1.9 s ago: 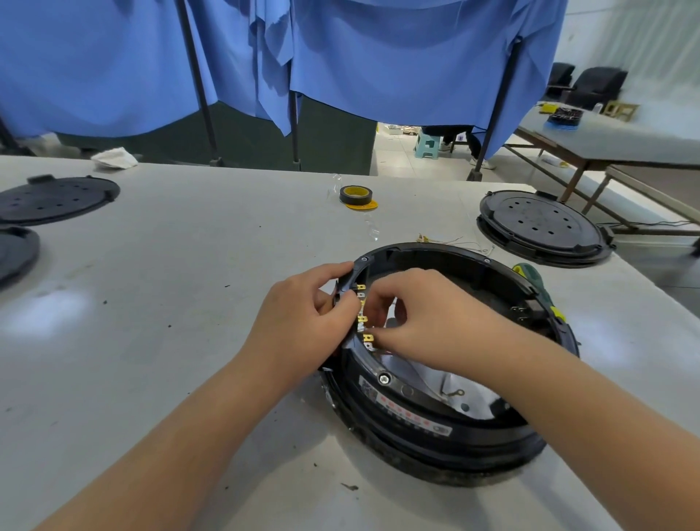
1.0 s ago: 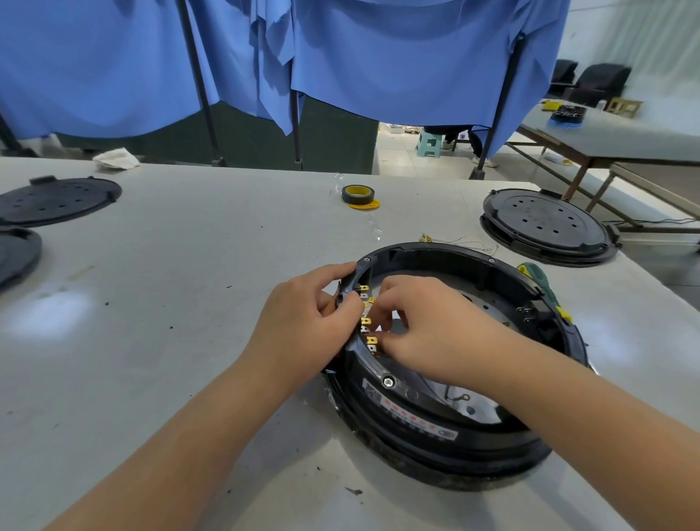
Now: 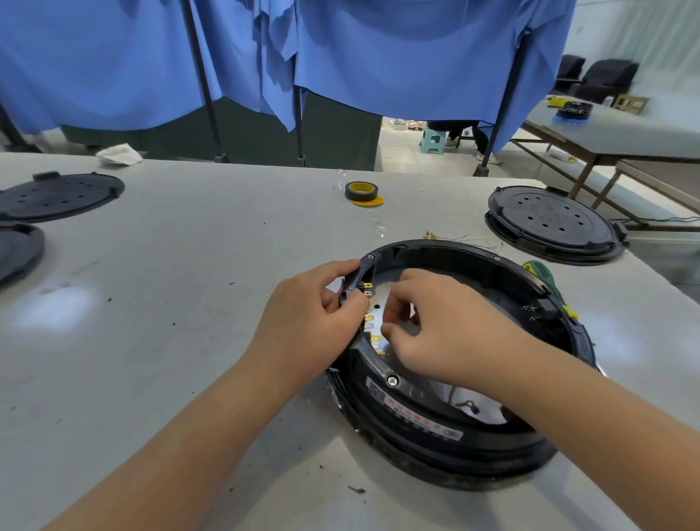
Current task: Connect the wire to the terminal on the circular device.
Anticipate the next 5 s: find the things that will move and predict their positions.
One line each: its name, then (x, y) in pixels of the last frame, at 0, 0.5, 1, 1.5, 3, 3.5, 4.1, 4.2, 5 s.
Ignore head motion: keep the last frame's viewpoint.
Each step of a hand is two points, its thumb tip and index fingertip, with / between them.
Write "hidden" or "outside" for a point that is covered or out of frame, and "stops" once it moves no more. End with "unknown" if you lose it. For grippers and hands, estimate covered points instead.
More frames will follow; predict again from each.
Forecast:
thin wire with brass terminals: (452, 394) (451, 386) (451, 395) hidden hidden (469, 408) (467, 406) (467, 405) hidden
right hand: (376, 319)/(389, 328) (381, 319)/(377, 325) (367, 353)/(368, 356) (369, 346)/(356, 345) (377, 347)/(384, 356) (377, 347)/(383, 355) (384, 346)/(390, 354) (383, 346)/(392, 355) (386, 344)/(385, 349)

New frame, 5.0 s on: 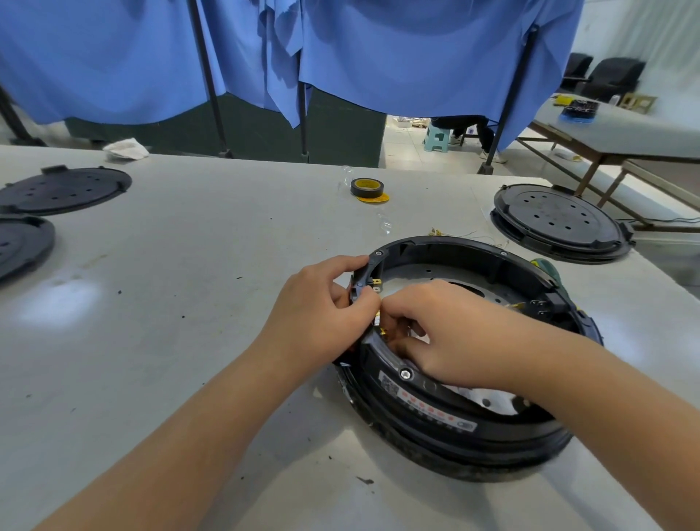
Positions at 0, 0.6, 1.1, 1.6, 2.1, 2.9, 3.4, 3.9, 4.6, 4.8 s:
thin wire with brass terminals: hidden hidden hidden (445, 364) (406, 330) (397, 345) (398, 348) (430, 341) (478, 397) (488, 408)
left hand: (366, 284)/(375, 255) (369, 284)/(376, 255) (368, 283)/(375, 255) (377, 281)/(380, 259) (383, 295)/(386, 259) (376, 303)/(384, 256) stops
right hand: (394, 338)/(393, 342) (394, 338)/(397, 343) (396, 339)/(399, 348) (400, 349)/(397, 336) (416, 363)/(411, 356) (424, 351)/(419, 357) (432, 349)/(420, 362) (427, 350)/(420, 351) (392, 346)/(395, 355) (393, 346)/(400, 362)

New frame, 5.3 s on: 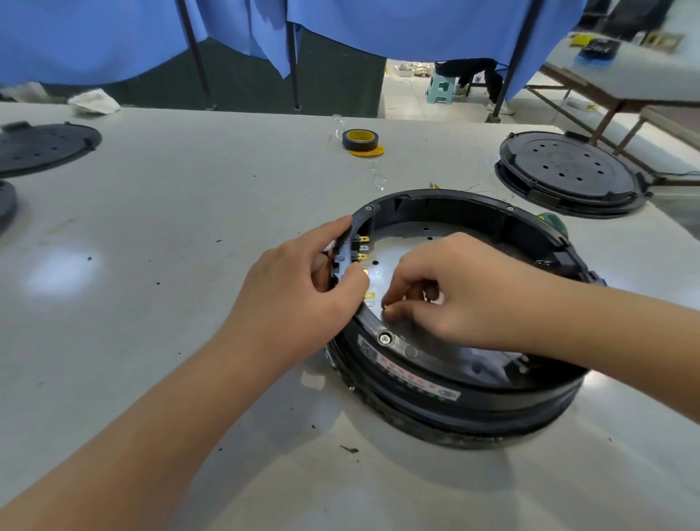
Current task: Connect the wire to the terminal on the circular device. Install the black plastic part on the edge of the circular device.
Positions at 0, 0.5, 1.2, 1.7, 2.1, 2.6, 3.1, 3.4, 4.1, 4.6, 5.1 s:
round black housing with metal plate: (463, 314) (466, 319) (450, 317) (427, 316) (418, 318) (406, 315) (392, 324) stops
thin wire with brass terminals: (465, 355) (462, 275) (502, 120) (437, 185) (514, 185) stops
black plastic power socket: (559, 271) (559, 271) (559, 271) (559, 271) (559, 271) (559, 271) (526, 278) (522, 279) (522, 276) (537, 253) (531, 234)
left hand: (356, 263)/(369, 209) (359, 264)/(396, 222) (349, 259)/(368, 226) (322, 254)/(339, 222) (322, 255)/(331, 227) (470, 245)/(475, 266) (522, 240)/(497, 283) (522, 238)/(503, 306) (518, 237)/(500, 294) (541, 222)/(512, 276) (508, 188)/(492, 242)
right hand: (383, 313)/(381, 317) (385, 205)/(386, 209) (441, 61)/(439, 69) (431, 191)/(427, 186) (483, 174)/(466, 176) (552, 216)/(499, 225) (560, 228)/(503, 222) (552, 235)/(507, 225) (551, 235)/(502, 226) (559, 231)/(510, 228) (518, 243)/(509, 238)

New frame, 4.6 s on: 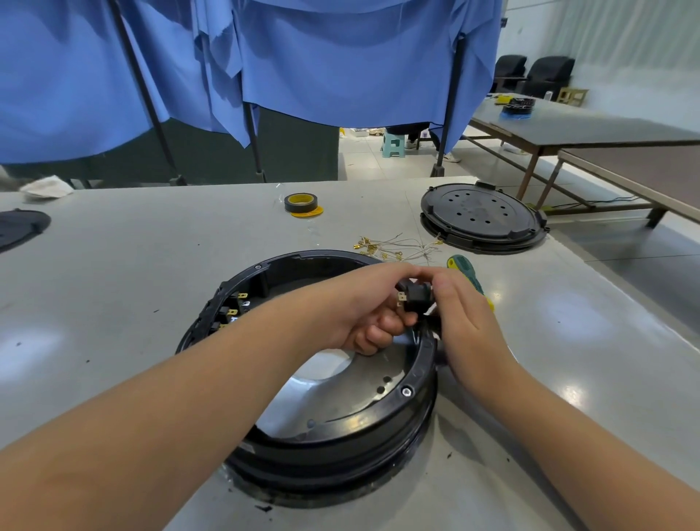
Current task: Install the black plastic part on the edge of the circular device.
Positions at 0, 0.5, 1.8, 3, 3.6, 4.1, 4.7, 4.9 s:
round black housing with metal plate: (311, 373) (309, 374) (312, 372) (317, 371) (318, 361) (322, 362) (341, 359) (342, 361)
black plastic power socket: (416, 297) (412, 281) (483, 156) (388, 245) stops
left hand: (428, 268)/(406, 318) (399, 242)/(392, 289) (405, 268)/(389, 255) (404, 270)/(387, 252) (396, 254)/(371, 241) (315, 236)/(311, 218) (232, 305)/(251, 278) (231, 307)/(250, 279)
right hand: (439, 275)/(405, 275) (411, 288)/(404, 284) (484, 156)/(463, 163) (419, 244)/(416, 235) (437, 281)/(437, 283) (409, 300)/(408, 281) (411, 305)/(409, 260) (426, 309)/(412, 260)

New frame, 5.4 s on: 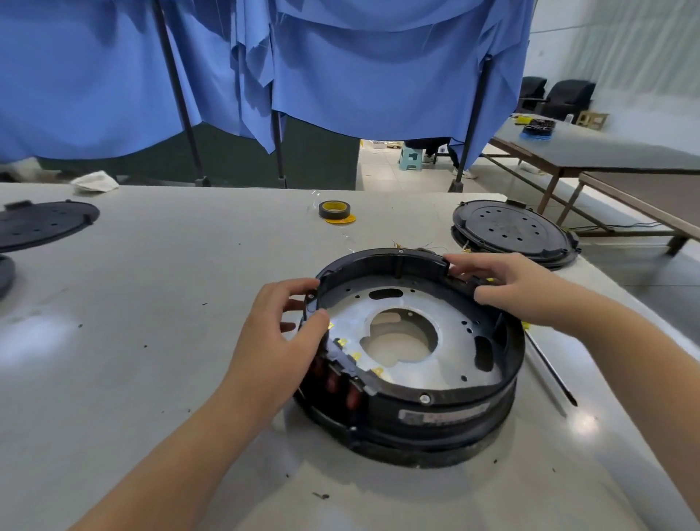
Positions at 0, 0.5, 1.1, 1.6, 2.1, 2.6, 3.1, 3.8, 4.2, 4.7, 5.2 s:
round black housing with metal plate: (409, 354) (423, 352) (428, 352) stops
black rocker switch with red button: (295, 298) (295, 298) (318, 326) (339, 352) (339, 353) (332, 349) (331, 348) (326, 351) (328, 351) (325, 350) (318, 352)
left hand: (319, 309)/(324, 282) (327, 318)/(323, 292) (335, 330)/(316, 356) (338, 362)/(316, 368) (339, 359)/(315, 370) (334, 352)/(310, 370) (333, 352)/(310, 369) (333, 355)/(310, 365) (333, 355)/(308, 366) (331, 355)/(308, 366) (321, 356)/(300, 366)
right hand: (475, 293)/(436, 258) (347, 317)/(348, 337) (336, 304)/(359, 328) (329, 305)/(359, 330) (329, 305)/(353, 328) (331, 307)/(370, 346) (328, 310)/(358, 357) (323, 301)/(332, 363) (326, 299)/(340, 368) (321, 302)/(343, 364) (319, 308)/(355, 364)

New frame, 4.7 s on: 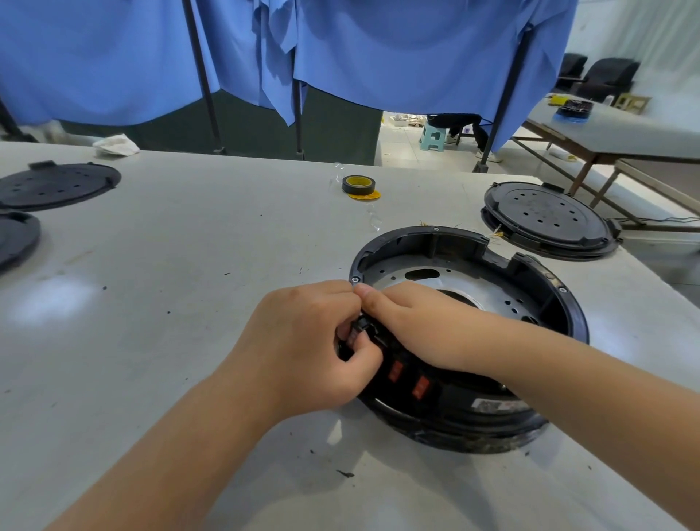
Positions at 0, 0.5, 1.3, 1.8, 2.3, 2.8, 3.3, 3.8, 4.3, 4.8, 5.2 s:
black rocker switch with red button: (359, 328) (352, 329) (318, 310) (307, 304) hidden hidden hidden hidden hidden hidden hidden
left hand: (363, 334)/(337, 343) (353, 334)/(329, 343) (318, 305)/(296, 321) (310, 287)/(302, 273) (373, 328)/(350, 343) (388, 359)/(362, 353) (391, 359)/(365, 357) (383, 354)/(361, 360) (387, 355)/(355, 357) (380, 357)/(354, 358) (381, 357)/(353, 356)
right hand: (351, 278)/(372, 344) (350, 284)/(383, 345) (354, 284)/(396, 346) (357, 288)/(407, 328) (383, 295)/(421, 329) (394, 363)/(392, 331) (397, 362)/(393, 335) (396, 365)/(391, 340) (406, 357)/(387, 332) (382, 285)/(415, 315) (381, 298)/(424, 327)

